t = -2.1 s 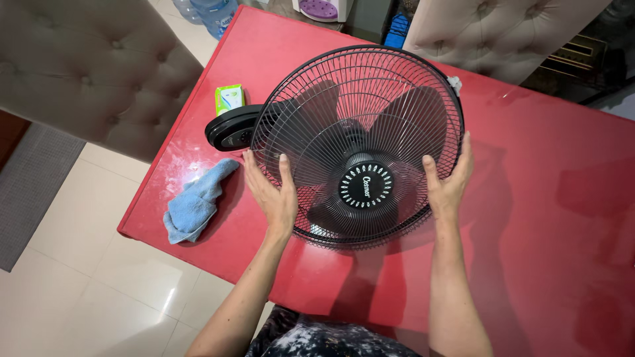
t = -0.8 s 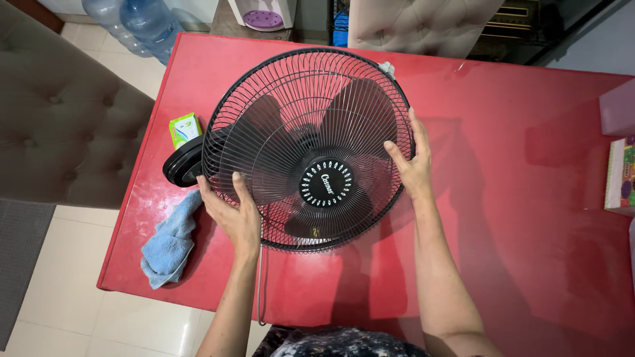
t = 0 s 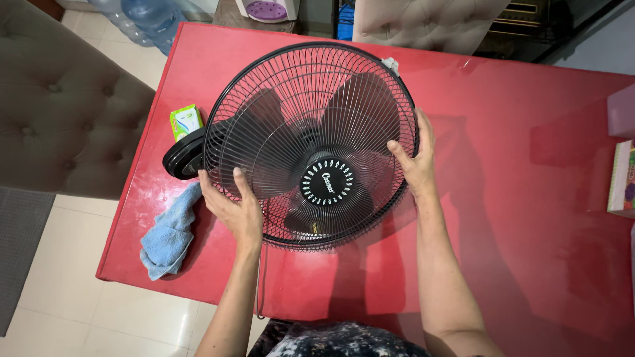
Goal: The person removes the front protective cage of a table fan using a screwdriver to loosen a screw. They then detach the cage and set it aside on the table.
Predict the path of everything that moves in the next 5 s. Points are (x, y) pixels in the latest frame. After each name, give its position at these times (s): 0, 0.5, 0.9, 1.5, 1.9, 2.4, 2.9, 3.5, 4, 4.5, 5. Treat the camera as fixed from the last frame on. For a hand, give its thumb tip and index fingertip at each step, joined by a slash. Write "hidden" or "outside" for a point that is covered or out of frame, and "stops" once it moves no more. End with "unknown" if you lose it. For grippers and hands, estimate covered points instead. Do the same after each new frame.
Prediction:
left hand: (239, 172)/(201, 170) (236, 172)/(202, 172) (224, 170)/(198, 169) (227, 160)/(199, 159) (238, 158)/(204, 156) (242, 157)/(199, 156) (301, 187)/(235, 148) (299, 185)/(233, 148) (297, 185)/(231, 148) (299, 181)/(233, 146) (299, 179)/(231, 146)
right hand: (387, 144)/(417, 111) (387, 142)/(419, 104) (377, 146)/(418, 105) (377, 141)/(410, 103) (385, 139)/(412, 104) (382, 136)/(420, 97) (379, 135)/(418, 95) (413, 104)/(413, 94) (412, 88)/(414, 109) (405, 89)/(405, 89) (403, 82)/(399, 78)

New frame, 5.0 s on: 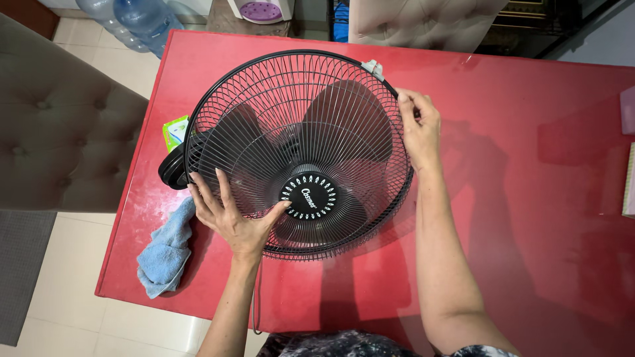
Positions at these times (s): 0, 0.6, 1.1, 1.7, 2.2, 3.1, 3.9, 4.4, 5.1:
left hand: (291, 201)/(217, 170) (293, 204)/(222, 170) (292, 202)/(222, 169) (293, 202)/(224, 168) (294, 202)/(225, 169) (278, 186)/(183, 188) (194, 194)/(193, 188) (195, 191)/(202, 184) (189, 194)/(196, 187)
right hand: (401, 97)/(397, 92) (390, 69)/(394, 44) (383, 78)/(375, 64) (384, 84)/(367, 60) (356, 86)/(363, 62) (354, 95)/(381, 78) (358, 94)/(385, 82) (362, 98)/(377, 70) (369, 101)/(378, 72)

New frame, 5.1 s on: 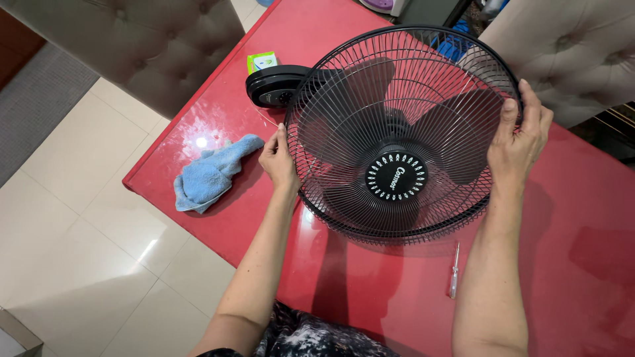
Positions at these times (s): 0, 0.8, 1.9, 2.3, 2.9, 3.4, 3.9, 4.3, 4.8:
black table fan with wire cage: (397, 137) (393, 132) (412, 140) (411, 143) (405, 143) (396, 142) (402, 142) (413, 140) (428, 141)
small clear-handled screwdriver: (454, 271) (454, 271) (454, 271) (454, 271) (454, 271) (454, 271) (452, 255) (450, 243) (518, 186)
left hand: (280, 128)/(284, 126) (307, 138)/(275, 123) (371, 158)/(381, 34) (451, 160)/(539, 68) (476, 153)/(492, 81) (503, 111)/(521, 71) (506, 116)/(501, 102) stops
right hand: (511, 104)/(524, 83) (487, 128)/(518, 95) (464, 166)/(522, 110) (458, 160)/(519, 119) (450, 191)/(506, 180) (452, 192)/(496, 181) (474, 220)/(492, 222) (444, 245)/(453, 244) (514, 185)/(513, 177)

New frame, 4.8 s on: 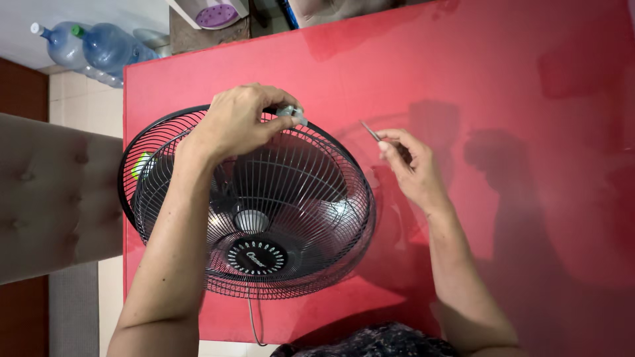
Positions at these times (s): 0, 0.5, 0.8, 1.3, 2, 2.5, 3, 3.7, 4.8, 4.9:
small clear-handled screwdriver: (385, 144) (349, 138) (344, 139) (342, 139) (336, 140) (336, 138) (335, 147) (336, 141) (335, 148) (336, 148)
left hand: (294, 121)/(293, 108) (293, 131)/(292, 119) (291, 132)/(291, 119) (291, 136)/(292, 121) (293, 138)/(290, 126) (291, 137)/(290, 126) (290, 138)/(290, 127) (287, 131)/(291, 126) (289, 136)/(291, 129) (290, 136)/(293, 129)
right hand: (382, 146)/(377, 137) (350, 144)/(345, 130) (341, 143)/(338, 131) (338, 144)/(335, 131) (335, 144)/(335, 134) (332, 144)/(337, 135) (340, 145)/(332, 147) (337, 148)/(332, 139) (338, 149)/(333, 156) (337, 149)/(338, 148)

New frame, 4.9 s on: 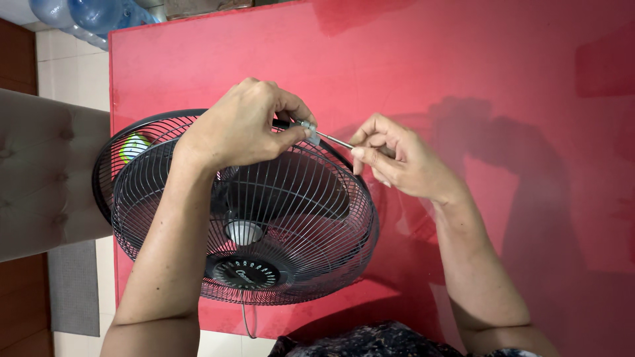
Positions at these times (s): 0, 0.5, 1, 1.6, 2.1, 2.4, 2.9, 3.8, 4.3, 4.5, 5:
black table fan with wire cage: (240, 206) (241, 207) (231, 215) (233, 216) (240, 210) (237, 211) (238, 210) (302, 183) (320, 174) stops
small clear-handled screwdriver: (356, 149) (358, 149) (387, 144) (384, 148) (364, 145) (366, 146) (403, 150) (452, 154) stops
left hand: (305, 132)/(307, 123) (307, 133)/(309, 124) (305, 139)/(312, 120) (310, 135)/(308, 116) (306, 141)/(312, 116) (303, 136)/(321, 108) (306, 127)/(307, 104) (249, 159)/(176, 88) (276, 156)/(214, 93) (277, 150)/(217, 89) (272, 148)/(200, 85)
right hand: (357, 150)/(358, 148) (356, 151)/(356, 159) (387, 148)/(391, 142) (385, 148)/(389, 150) (349, 159)/(347, 148) (357, 153)/(354, 154) (401, 159)/(408, 143) (437, 201)/(439, 190) (431, 200)/(436, 188) (432, 199)/(441, 190) (434, 184)/(443, 172)

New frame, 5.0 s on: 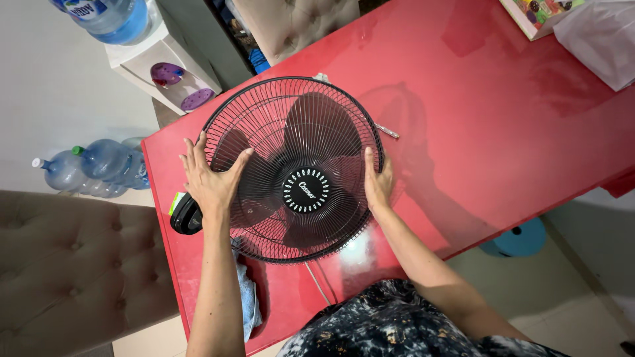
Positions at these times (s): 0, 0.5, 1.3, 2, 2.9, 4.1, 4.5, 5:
black table fan with wire cage: (292, 170) (286, 173) (286, 173) (288, 177) (282, 180) (277, 169) (263, 183) (261, 200)
left hand: (252, 154)/(202, 135) (242, 157)/(189, 139) (249, 158)/(190, 139) (251, 154)/(198, 132) (246, 149)/(177, 134) (195, 178)/(166, 182) (186, 225)/(155, 221) (197, 270)/(167, 257)
right hand: (370, 149)/(382, 147) (360, 157)/(381, 155) (361, 154)/(379, 149) (364, 156)/(381, 153) (365, 156)/(379, 156) (346, 116)/(372, 107) (324, 136)/(355, 102) (320, 158)/(348, 109)

